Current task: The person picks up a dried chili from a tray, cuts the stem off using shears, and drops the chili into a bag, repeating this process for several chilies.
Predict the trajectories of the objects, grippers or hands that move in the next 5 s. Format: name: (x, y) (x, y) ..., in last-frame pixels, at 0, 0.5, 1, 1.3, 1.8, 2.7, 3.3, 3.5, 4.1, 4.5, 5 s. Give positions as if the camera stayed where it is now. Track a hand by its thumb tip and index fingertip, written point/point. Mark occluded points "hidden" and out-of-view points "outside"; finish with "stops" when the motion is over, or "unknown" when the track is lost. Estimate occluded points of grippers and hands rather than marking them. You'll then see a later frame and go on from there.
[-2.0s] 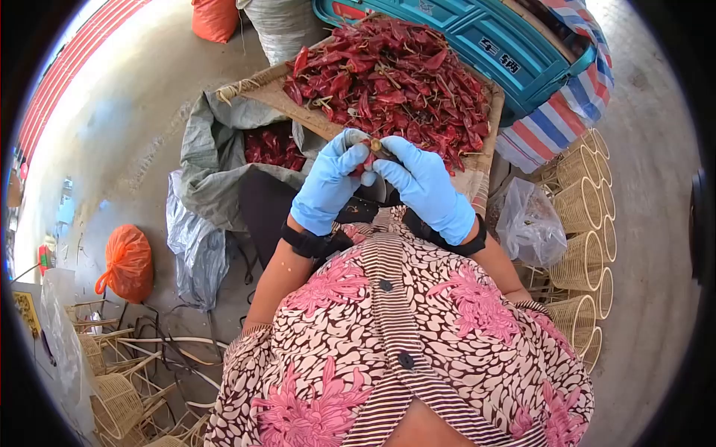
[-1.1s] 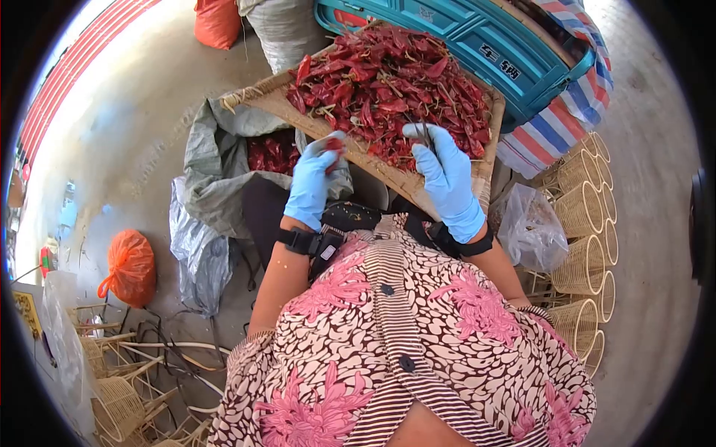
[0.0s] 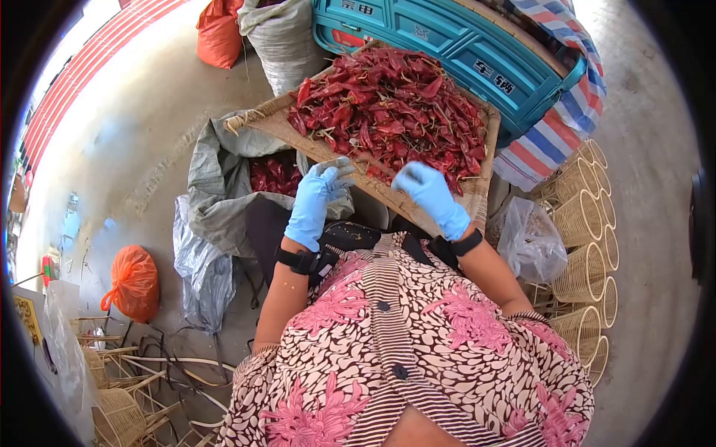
small metal shears: (409, 175) (392, 156) (402, 112) (397, 154) (404, 177) (403, 183) (414, 179) (419, 177) (405, 188) (406, 198) (403, 198)
dried red chili: hidden hidden hidden (371, 163) (373, 171) (379, 176) (396, 185) (385, 174) (382, 177) (377, 190) (381, 192)
left hand: (332, 167)/(342, 161) (329, 172)/(340, 167) (334, 169)/(341, 163) (369, 178)/(362, 136) (373, 179)/(379, 160) (377, 182)/(386, 167) (394, 189)/(399, 173) (385, 180)/(396, 169) (374, 179)/(382, 170) (372, 193)/(374, 180) (375, 193)/(376, 183)
right hand: (396, 180)/(397, 180) (384, 162)/(392, 156) (394, 114)/(401, 112) (384, 160)/(385, 164) (402, 190)/(407, 169) (398, 198)/(398, 179) (435, 160)/(418, 168) (416, 188)/(416, 177) (391, 203)/(398, 177) (392, 213)/(394, 184) (391, 214)/(399, 181)

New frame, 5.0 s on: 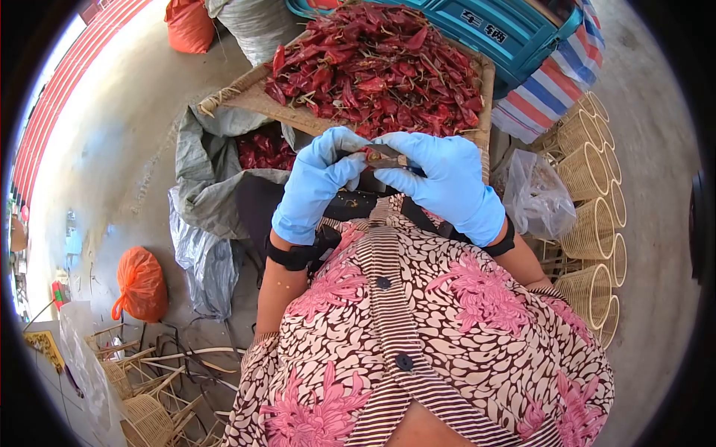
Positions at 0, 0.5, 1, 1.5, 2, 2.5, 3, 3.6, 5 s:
small metal shears: (393, 160) (397, 153) (393, 153) (371, 164) (356, 171) (370, 155) (387, 136) hidden (399, 115)
dried red chili: (368, 155) (371, 154) (376, 150) (339, 153) (317, 156) hidden hidden hidden hidden
dried red chili: hidden hidden hidden hidden hidden (371, 84) (359, 138) hidden hidden
left hand: (361, 158)/(361, 146) (362, 152)/(363, 143) (371, 155)/(369, 148) (359, 162)/(357, 164) (314, 154)/(314, 158) (305, 138)/(296, 124) (357, 152)/(353, 131) (290, 135)/(270, 119) (367, 149)/(364, 125)
right hand: (381, 180)/(387, 141) (382, 170)/(385, 144) (380, 169)/(388, 144) (366, 167)/(370, 162) (353, 180)/(364, 183) (384, 80)/(382, 91) (370, 142)/(373, 134) (368, 105)/(376, 90) (381, 115)/(381, 143)

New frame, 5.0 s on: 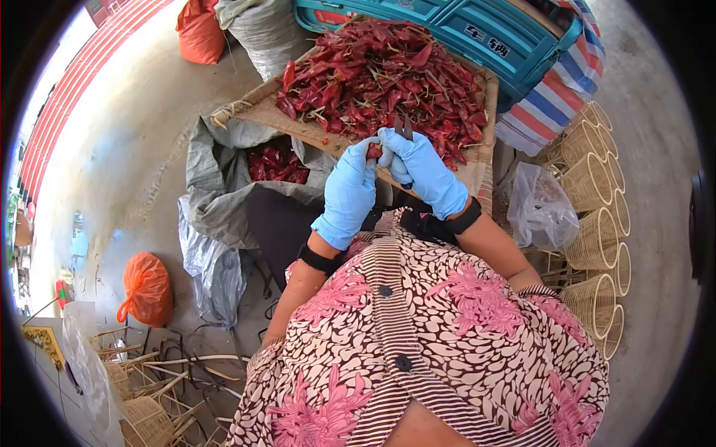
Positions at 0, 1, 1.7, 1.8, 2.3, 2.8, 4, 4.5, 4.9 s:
small metal shears: (404, 132) (409, 133) (384, 172) (380, 178) (371, 165) (380, 155) (389, 172) (383, 178) (376, 188)
dried red chili: (374, 151) (375, 166) (280, 147) hidden hidden hidden hidden hidden hidden
left hand: (374, 164)/(371, 141) (356, 156)/(380, 167) (290, 152)/(281, 143) (281, 157)/(267, 150) (326, 145)/(327, 128) (329, 142)/(329, 130) (324, 202)/(324, 190) (285, 212)/(288, 214) (295, 219)/(302, 216)
right hand: (387, 132)/(387, 159) (390, 140)/(400, 167) (369, 181)/(378, 188) (371, 189)/(381, 187) (362, 173)/(370, 178) (370, 157)/(372, 167) (374, 174)/(371, 180) (366, 181)/(363, 188) (357, 191)/(354, 194)

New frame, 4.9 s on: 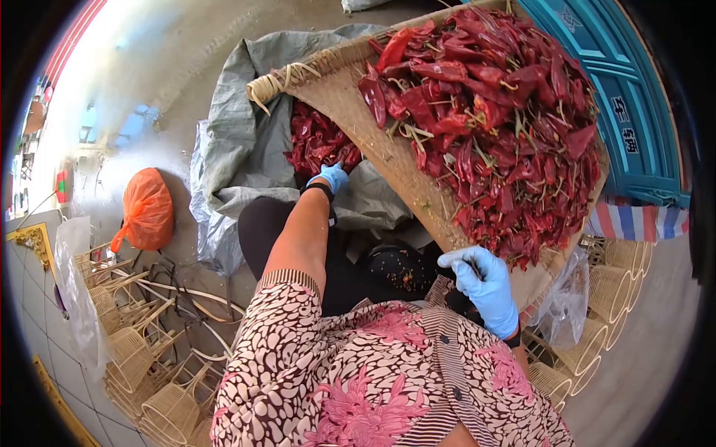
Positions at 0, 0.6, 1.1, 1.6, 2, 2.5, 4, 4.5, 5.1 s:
small metal shears: (474, 268) (462, 260) (469, 262) (457, 238) (421, 184) (453, 245) (440, 241) (437, 252) (439, 262)
gray-green woven sack: (282, 136) (282, 136) (282, 136) (282, 136) (282, 136) (282, 136) (278, 135) (272, 150) (266, 140)
small chili stem piece: hidden hidden hidden hidden (392, 224) (434, 266) hidden hidden hidden
left hand: (332, 186)/(339, 183) (337, 189)/(339, 178) (346, 174)/(341, 166) (348, 177)/(353, 160) (371, 283)/(391, 226) (401, 300)/(428, 273) (272, 177)/(275, 171) (269, 251)/(261, 238) (385, 150)/(390, 141)
right hand: (456, 263)/(449, 260) (443, 254)/(437, 251) (448, 255)/(442, 253) (437, 237)/(433, 235) (398, 195)/(391, 183) (437, 253)/(432, 252) (439, 246)/(435, 231) (434, 256)/(430, 243) (433, 265)/(426, 250)

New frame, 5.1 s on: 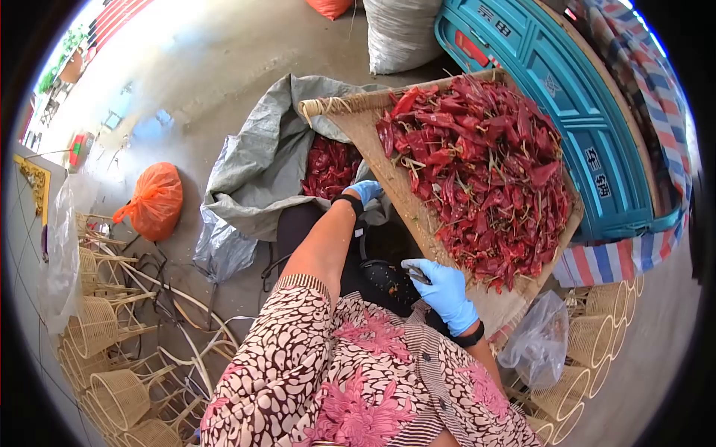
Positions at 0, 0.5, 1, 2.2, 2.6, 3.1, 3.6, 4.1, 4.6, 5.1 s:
small metal shears: (418, 275) (418, 277) (472, 268) (448, 270) (429, 194) (432, 186) (436, 176) (447, 283) (463, 297) (491, 306)
dried red chili: hidden hidden hidden hidden hidden hidden hidden (414, 276) (428, 309) (425, 317)
left hand: (388, 191)/(393, 186) (379, 150)/(390, 144) (321, 126)/(322, 137) (331, 214)/(329, 217) (367, 233)/(363, 200) (354, 215)/(352, 201) (381, 214)/(361, 170) (417, 288)/(424, 276) (443, 321)/(434, 316) (438, 329)/(429, 319)
right hand: (413, 277)/(408, 262) (411, 277)/(407, 263) (456, 268)/(442, 265) (433, 264)/(418, 260) (424, 199)/(436, 175) (406, 134)/(406, 137) (423, 184)/(426, 169) (434, 287)/(441, 277) (444, 293)/(430, 307) (473, 299)/(459, 313)

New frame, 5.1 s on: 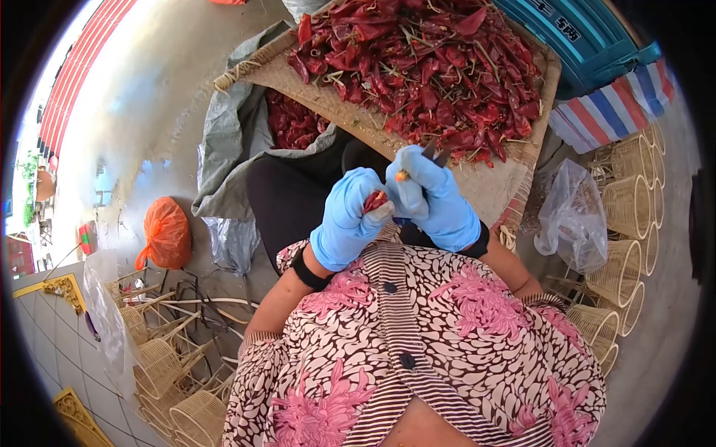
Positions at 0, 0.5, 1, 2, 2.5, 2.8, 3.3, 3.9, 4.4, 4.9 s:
small metal shears: (435, 156) (377, 184) (451, 146) (447, 187) (435, 172) (427, 168) (476, 139) (440, 160) (408, 172) (417, 163)
dried red chili: (375, 201) (292, 136) hidden hidden hidden hidden hidden hidden hidden hidden
dried red chili: hidden hidden hidden (422, 162) (409, 162) (404, 164) (393, 167) (355, 157) (366, 175) (348, 154)
left hand: (397, 209)/(383, 202) (301, 135)/(296, 117) (356, 145)/(356, 115) (413, 182)/(436, 139) (403, 172)/(416, 150) (412, 181)/(421, 153) (397, 176)/(414, 157) (364, 169)/(380, 138) (369, 177)/(383, 169) (362, 158)/(363, 136)
right hand: (406, 155)/(399, 177) (378, 190)/(391, 185) (456, 153)/(452, 136) (441, 141)/(444, 152) (412, 174)/(425, 169) (401, 167)/(409, 166) (445, 126)/(444, 163) (423, 178)/(419, 134) (417, 189)/(410, 154) (418, 179)/(420, 145)

